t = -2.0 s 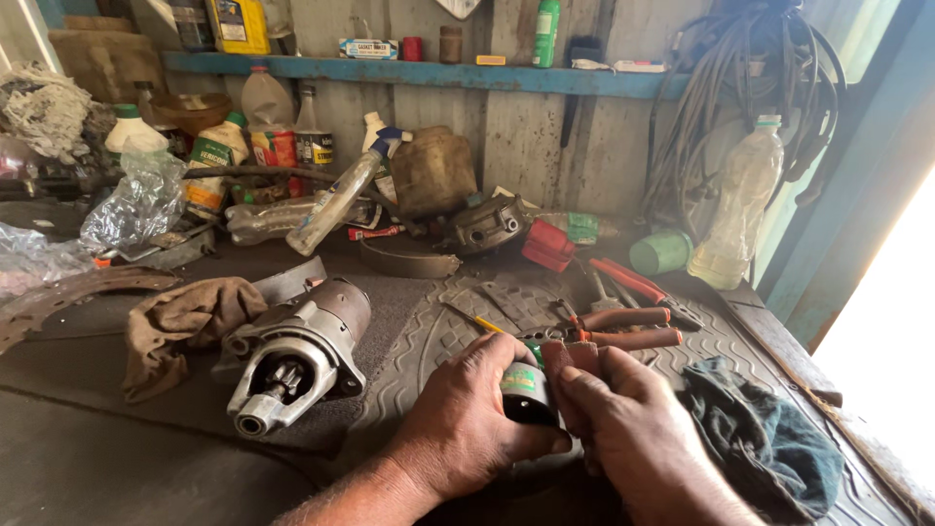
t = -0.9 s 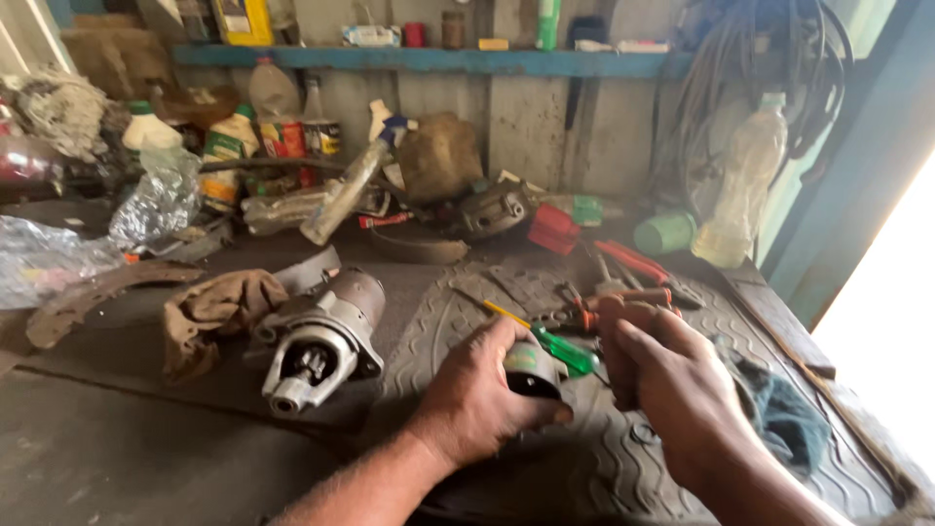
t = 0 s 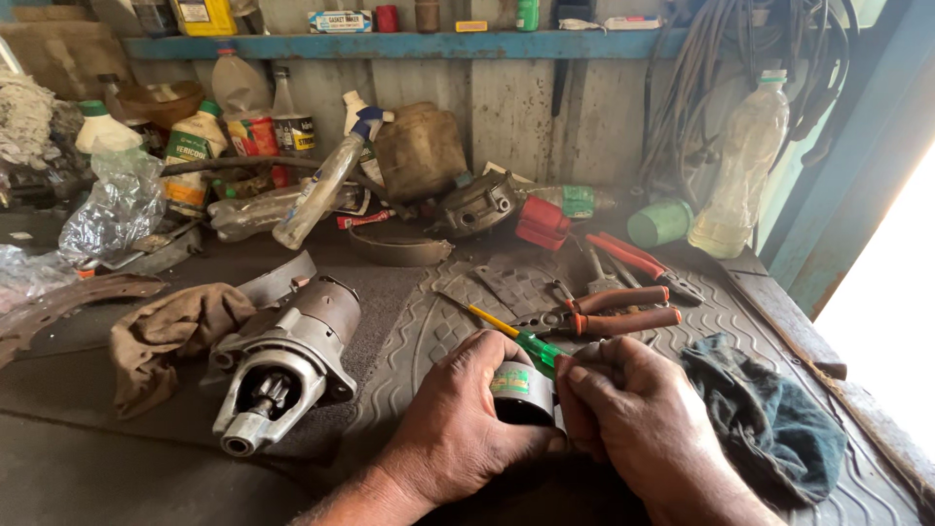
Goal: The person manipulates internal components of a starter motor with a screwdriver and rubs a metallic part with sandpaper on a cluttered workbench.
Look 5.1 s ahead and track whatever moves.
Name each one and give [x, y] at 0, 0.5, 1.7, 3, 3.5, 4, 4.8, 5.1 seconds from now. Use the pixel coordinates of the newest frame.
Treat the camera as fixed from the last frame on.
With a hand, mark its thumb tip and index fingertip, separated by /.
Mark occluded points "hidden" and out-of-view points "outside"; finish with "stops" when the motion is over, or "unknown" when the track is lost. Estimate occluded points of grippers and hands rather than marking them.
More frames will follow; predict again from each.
round metal starter end cap with green label: [522, 394] [517, 392] [517, 393] [512, 388] [511, 388] [506, 402] [486, 385] [472, 376]
reddish-brown piece of sandpaper: [573, 397] [563, 406] [554, 391] [556, 404] [551, 400] [603, 370] [567, 391] [546, 388]
left hand: [561, 443]/[528, 377] [556, 429]/[523, 374] [561, 438]/[531, 360] [557, 431]/[524, 369] [553, 430]/[521, 372] [528, 459]/[524, 379] [473, 361]/[499, 334] [447, 314]/[482, 328]
right hand: [567, 359]/[568, 379] [557, 370]/[554, 368] [553, 357]/[549, 371] [551, 371]/[548, 377] [554, 372]/[550, 375] [601, 357]/[598, 348] [553, 407]/[544, 388] [530, 405]/[529, 389]

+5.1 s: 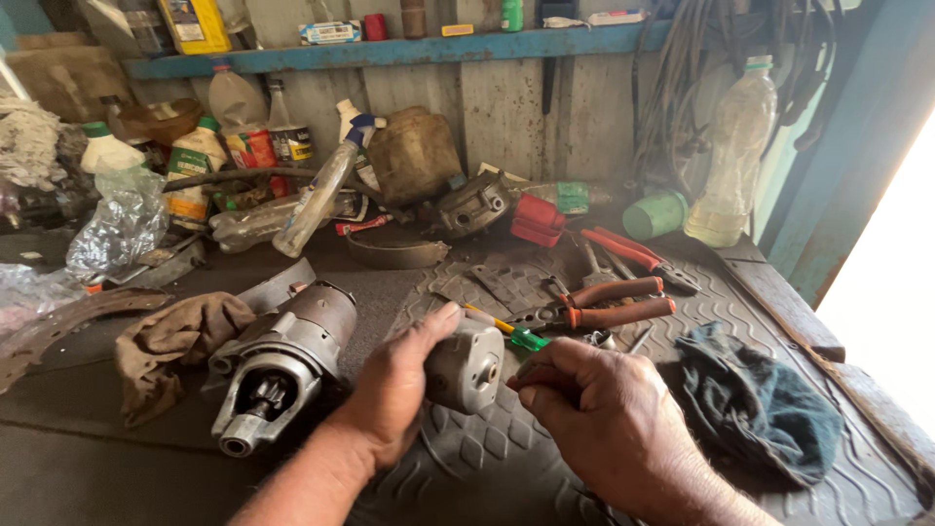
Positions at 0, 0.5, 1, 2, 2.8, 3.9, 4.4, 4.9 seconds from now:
round metal starter end cap with green label: [466, 368] [474, 371] [473, 365] [504, 454] stops
reddish-brown piece of sandpaper: [538, 377] [521, 375] [527, 375] [541, 361] [540, 355] [529, 332] [542, 337] [553, 345]
left hand: [440, 309]/[476, 322] [457, 310]/[489, 333] [452, 306]/[486, 327] [511, 365]/[520, 359] [517, 366]/[522, 347] [499, 346]/[496, 335] [511, 368]/[508, 336] [509, 368]/[524, 357]
right hand: [522, 393]/[522, 379] [519, 390]/[517, 370] [512, 395]/[529, 372] [541, 382]/[541, 348] [544, 360]/[544, 330] [521, 362]/[525, 344] [540, 368]/[571, 309] [532, 361]/[537, 338]

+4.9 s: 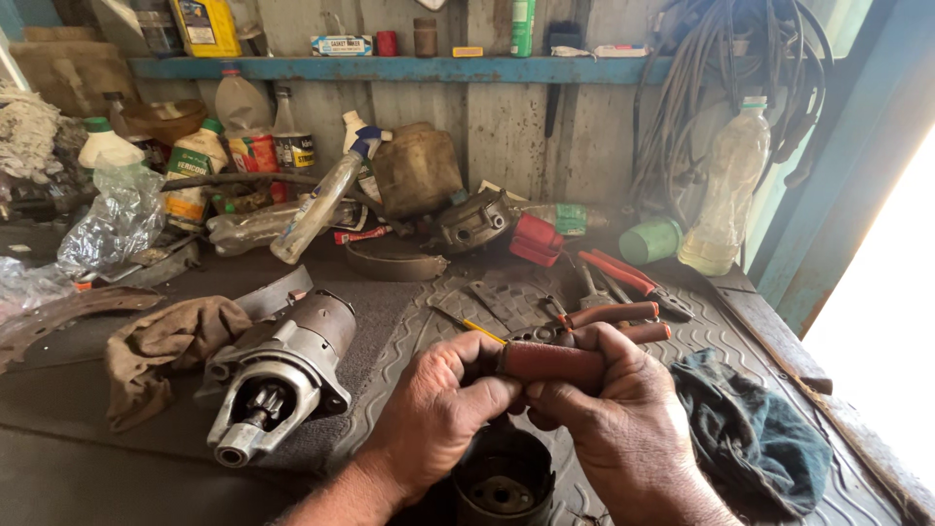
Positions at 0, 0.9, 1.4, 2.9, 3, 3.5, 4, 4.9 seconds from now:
round metal starter end cap with green label: [503, 478] [503, 478] [503, 478] [482, 396] [485, 390] [482, 395] [482, 395] [490, 391]
reddish-brown piece of sandpaper: [552, 365] [549, 367] [577, 360] [546, 400] [556, 382] [543, 400] [530, 401] [555, 382]
left hand: [508, 387]/[523, 377] [501, 370]/[513, 369] [547, 403]/[537, 357] [459, 328]/[495, 361] [463, 330]/[496, 348] [455, 322]/[494, 361] [456, 327]/[496, 356] [469, 336]/[503, 350]
right hand: [531, 381]/[536, 358] [524, 388]/[534, 373] [557, 367]/[560, 347] [530, 406]/[553, 390] [541, 395]/[548, 385] [525, 405]/[550, 394] [526, 415]/[557, 410] [534, 397]/[538, 368]

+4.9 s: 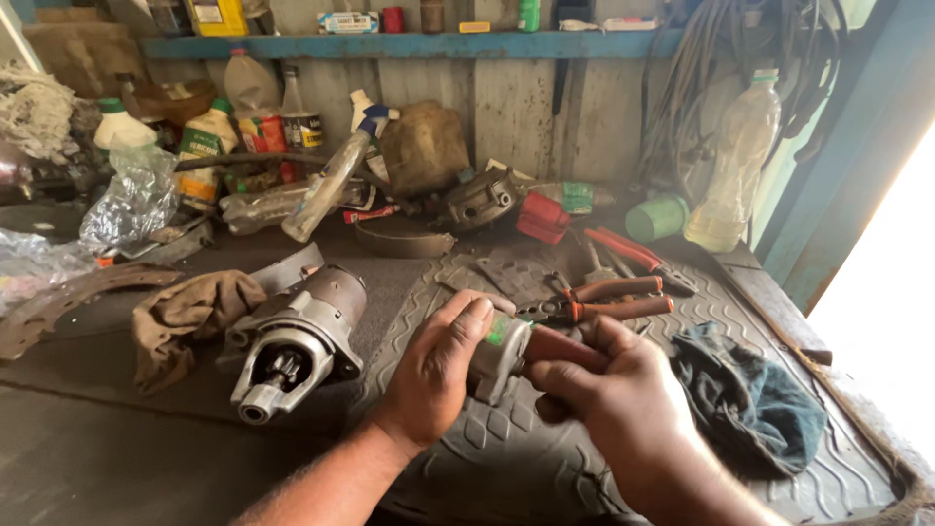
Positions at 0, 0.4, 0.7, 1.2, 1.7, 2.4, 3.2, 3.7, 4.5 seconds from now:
round metal starter end cap with green label: [498, 358] [500, 360] [499, 353] [503, 354] [510, 375] [508, 361] [521, 358] [525, 352] [508, 349]
reddish-brown piece of sandpaper: [561, 351] [560, 351] [539, 360] [565, 353] [566, 356] [564, 344] [570, 347] [586, 339] [571, 342]
left hand: [478, 306]/[510, 321] [481, 307]/[506, 320] [471, 297]/[511, 322] [486, 329]/[524, 292] [520, 326]/[509, 296] [496, 311]/[516, 297] [511, 329]/[534, 320] [533, 363]/[547, 323] [499, 312]/[514, 279]
right hand: [540, 365]/[544, 338] [544, 363]/[547, 354] [537, 370]/[555, 363] [548, 362]/[555, 339] [544, 369]/[553, 340] [544, 359]/[559, 333] [556, 359]/[570, 334] [570, 352]/[580, 325] [552, 365]/[558, 327]

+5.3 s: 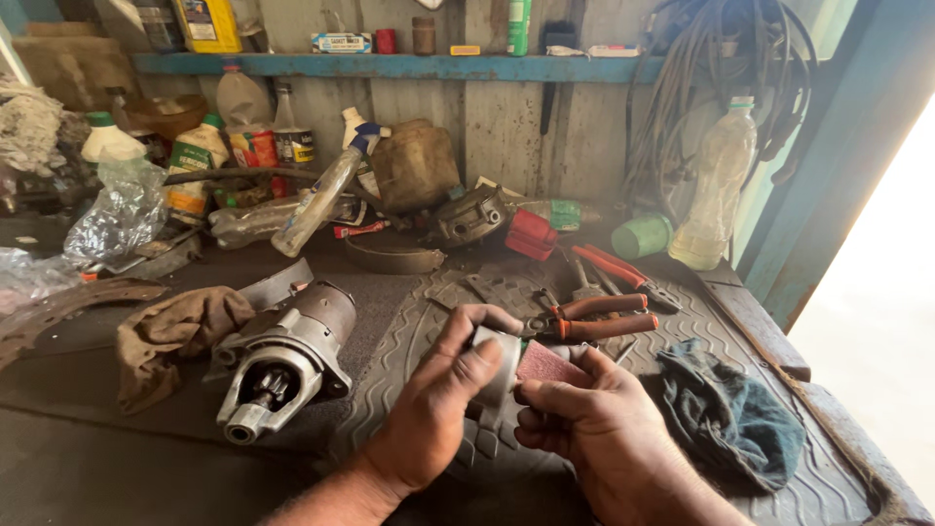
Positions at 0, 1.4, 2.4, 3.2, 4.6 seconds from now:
round metal starter end cap with green label: [497, 376] [500, 377] [477, 364] [485, 375] [511, 354]
reddish-brown piece of sandpaper: [549, 367] [554, 368] [522, 362] [510, 379] [562, 357]
left hand: [486, 345]/[512, 337] [499, 356]/[526, 334] [455, 306]/[493, 334] [463, 325]/[503, 346] [516, 380]/[519, 300]

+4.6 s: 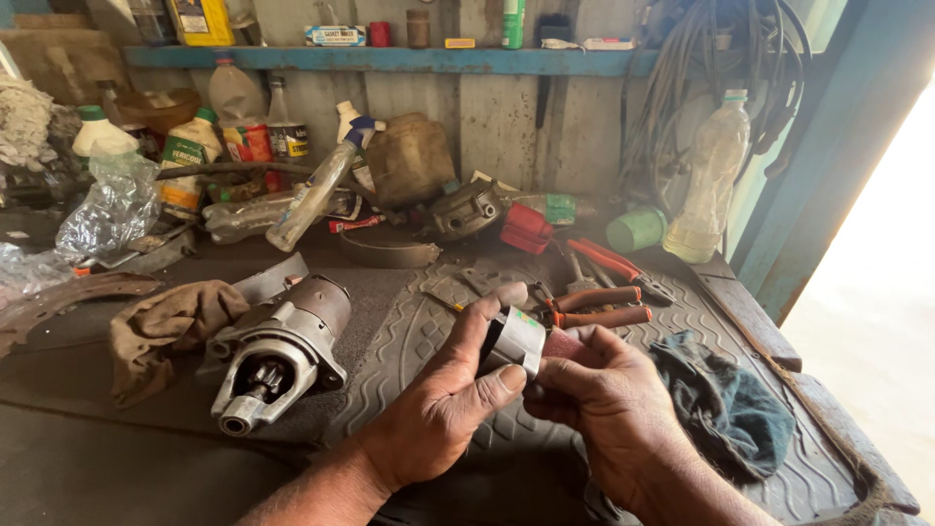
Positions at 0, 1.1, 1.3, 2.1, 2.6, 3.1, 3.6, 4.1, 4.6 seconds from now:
round metal starter end cap with green label: [513, 345] [487, 377] [483, 380] [480, 380] [439, 345] [436, 348] [432, 345] [434, 349] [450, 357]
reddish-brown piece of sandpaper: [562, 349] [532, 369] [516, 381] [506, 382] [529, 364] [513, 387] [469, 436] [500, 446] [526, 390]
left hand: [518, 370]/[520, 292] [477, 331]/[503, 338] [465, 323]/[495, 342] [464, 322]/[494, 349] [414, 290]/[455, 304] [400, 285]/[451, 301] [396, 284]/[438, 296] [402, 290]/[438, 294] [425, 300]/[461, 316]
right hand: [544, 361]/[549, 343] [525, 381]/[529, 389] [506, 396]/[510, 375] [518, 396]/[512, 380] [528, 375]/[524, 367] [515, 411]/[529, 391] [479, 440]/[478, 416] [512, 466]/[482, 439] [514, 408]/[517, 386]

